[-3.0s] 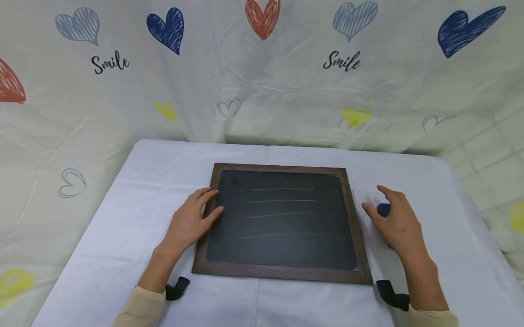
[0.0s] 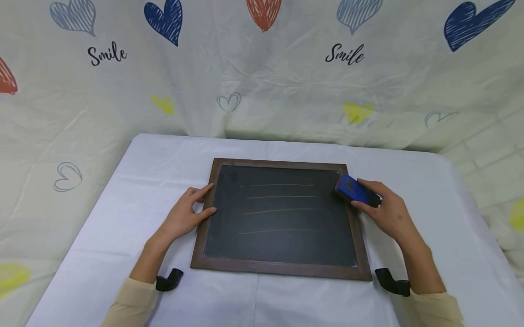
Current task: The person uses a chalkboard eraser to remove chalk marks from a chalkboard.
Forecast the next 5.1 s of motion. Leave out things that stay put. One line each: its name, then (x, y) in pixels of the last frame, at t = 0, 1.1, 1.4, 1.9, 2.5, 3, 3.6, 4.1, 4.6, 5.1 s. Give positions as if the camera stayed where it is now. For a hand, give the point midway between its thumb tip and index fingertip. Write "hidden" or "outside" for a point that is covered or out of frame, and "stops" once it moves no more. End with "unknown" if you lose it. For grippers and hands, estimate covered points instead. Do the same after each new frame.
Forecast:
blue chalkboard eraser: (358, 192) (332, 181) (329, 181) (325, 180) (321, 180) (315, 180) (301, 180) (288, 180) (274, 179) (264, 179)
right hand: (363, 191) (337, 181) (334, 181) (329, 181) (326, 182) (318, 181) (303, 182) (290, 182) (276, 181) (265, 181)

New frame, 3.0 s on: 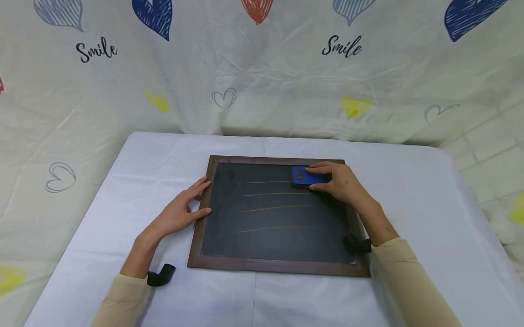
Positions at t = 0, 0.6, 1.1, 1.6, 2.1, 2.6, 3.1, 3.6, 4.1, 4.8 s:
blue chalkboard eraser: (311, 177) (297, 178) (283, 178) (270, 177) (259, 178) (249, 179) (246, 180) (247, 179) (258, 178) (282, 179)
right hand: (316, 178) (301, 179) (287, 179) (273, 179) (262, 179) (252, 180) (249, 180) (252, 181) (263, 180) (287, 180)

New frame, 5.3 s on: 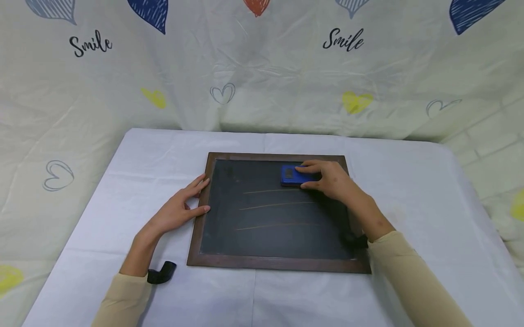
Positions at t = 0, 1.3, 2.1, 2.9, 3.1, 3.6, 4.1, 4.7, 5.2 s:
blue chalkboard eraser: (300, 176) (321, 177) (338, 184) (340, 188) (331, 186) (316, 184) (299, 182) (282, 183) (267, 185)
right hand: (307, 178) (328, 178) (344, 185) (345, 189) (336, 188) (321, 185) (304, 183) (288, 184) (272, 186)

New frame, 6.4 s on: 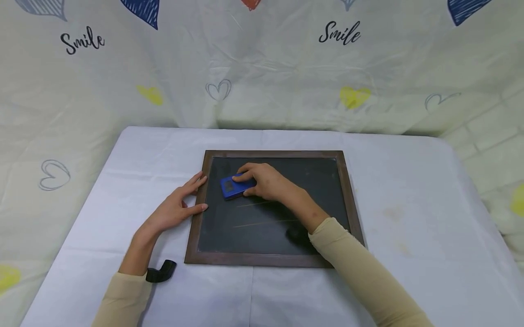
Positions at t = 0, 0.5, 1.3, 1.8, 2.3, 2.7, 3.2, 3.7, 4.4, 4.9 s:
blue chalkboard eraser: (240, 185) (240, 185) (259, 181) (281, 178) (301, 175) (315, 175) (319, 176) (331, 177) (341, 185) (340, 191)
right hand: (244, 186) (244, 186) (264, 183) (287, 179) (308, 177) (321, 177) (325, 177) (336, 177) (346, 187) (345, 193)

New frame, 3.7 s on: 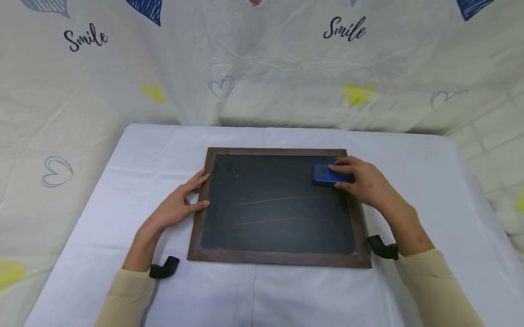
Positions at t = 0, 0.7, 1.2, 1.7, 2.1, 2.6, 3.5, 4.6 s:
blue chalkboard eraser: (334, 175) (344, 183) (344, 190) (336, 192) (321, 191) (300, 191) (278, 192) (245, 195)
right hand: (340, 176) (349, 185) (349, 192) (339, 194) (326, 194) (305, 193) (282, 194) (248, 197)

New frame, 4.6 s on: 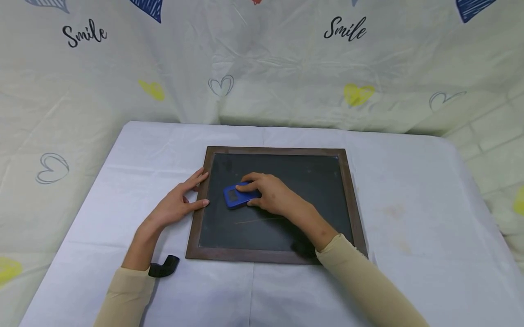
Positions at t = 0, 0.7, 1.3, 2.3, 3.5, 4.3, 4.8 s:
blue chalkboard eraser: (244, 194) (238, 196) (252, 198) (279, 194) (310, 190) (321, 190) (336, 191)
right hand: (247, 196) (242, 199) (258, 200) (285, 196) (316, 191) (326, 192) (341, 194)

